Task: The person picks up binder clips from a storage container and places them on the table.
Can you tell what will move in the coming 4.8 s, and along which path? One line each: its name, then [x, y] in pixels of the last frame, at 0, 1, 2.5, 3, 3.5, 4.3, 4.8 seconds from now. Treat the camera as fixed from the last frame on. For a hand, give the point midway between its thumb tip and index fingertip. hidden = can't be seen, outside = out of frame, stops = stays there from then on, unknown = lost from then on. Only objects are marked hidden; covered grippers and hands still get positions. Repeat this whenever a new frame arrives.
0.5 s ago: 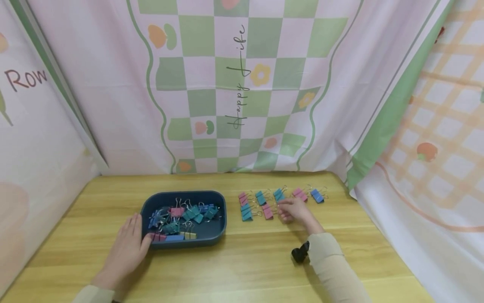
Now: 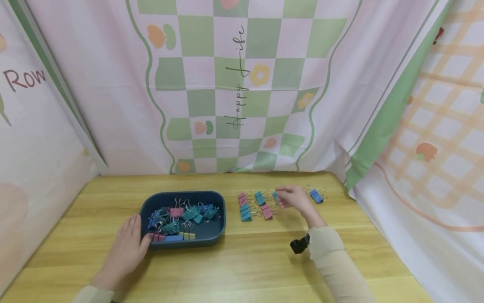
yellow binder clip: [188, 236] [188, 236] [188, 236] [188, 236] [188, 234] [202, 216] [216, 208]
right hand: [287, 191] [244, 186] [197, 222] [195, 226] [199, 225] [216, 206] [229, 198]

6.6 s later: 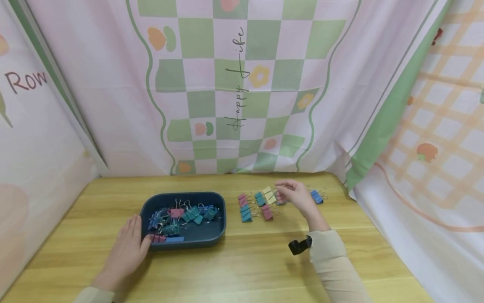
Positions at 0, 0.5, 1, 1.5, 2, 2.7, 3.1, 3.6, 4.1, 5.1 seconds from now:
yellow binder clip: [268, 195] [281, 200] [284, 207] [284, 211] stops
right hand: [287, 186] [299, 192] [302, 199] [302, 202] [303, 201] [297, 186] [278, 178] [252, 180] [226, 194] [188, 225]

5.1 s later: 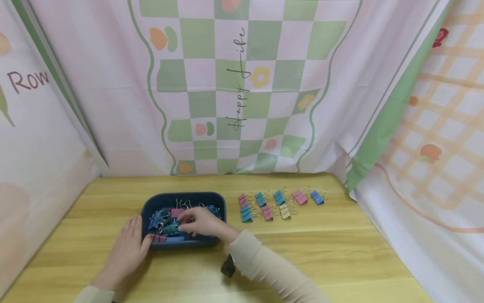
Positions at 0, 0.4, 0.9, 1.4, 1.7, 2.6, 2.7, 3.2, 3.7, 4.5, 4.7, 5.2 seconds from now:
blue binder clip: [175, 240] [175, 240] [175, 240] [176, 240] [183, 236] [209, 207] [215, 204] [236, 195] [258, 190] [290, 192] [296, 194] [302, 203]
right hand: [188, 225] [184, 230] [184, 227] [187, 229] [194, 223] [228, 197] [233, 194] [256, 185] [279, 181] [313, 187] [319, 189] [325, 199]

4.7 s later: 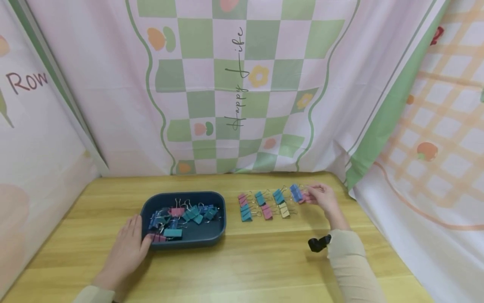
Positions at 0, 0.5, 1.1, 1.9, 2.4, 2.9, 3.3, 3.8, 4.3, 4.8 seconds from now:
blue binder clip: [296, 193] [301, 202] [302, 208] stops
right hand: [318, 188] [324, 198] [324, 204] [323, 206] [318, 203] [320, 204] [320, 205] [326, 194] [303, 176] [258, 178]

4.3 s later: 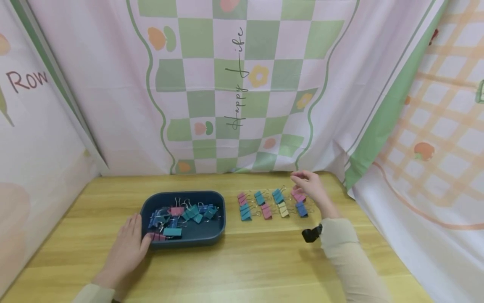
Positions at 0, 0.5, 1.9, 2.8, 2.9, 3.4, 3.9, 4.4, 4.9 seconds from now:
teal binder clip: [197, 216] [197, 216] [197, 216] [192, 223] [192, 224] [197, 227] [202, 215] [220, 201] [242, 192]
right hand: [302, 176] [257, 177] [208, 202] [207, 211] [207, 211] [210, 212] [219, 200] [239, 189] [263, 183]

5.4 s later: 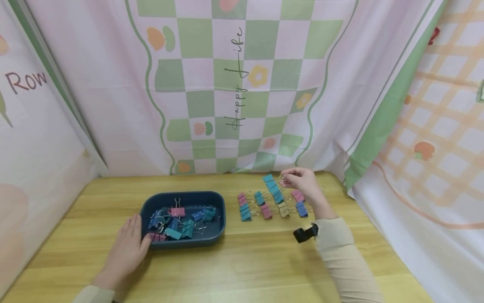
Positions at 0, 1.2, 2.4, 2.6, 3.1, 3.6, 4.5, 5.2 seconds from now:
teal binder clip: [270, 183] [317, 196] [320, 209] stops
right hand: [293, 175] [339, 188] [341, 200] [343, 198] [337, 182] [313, 169] [259, 177] [223, 198]

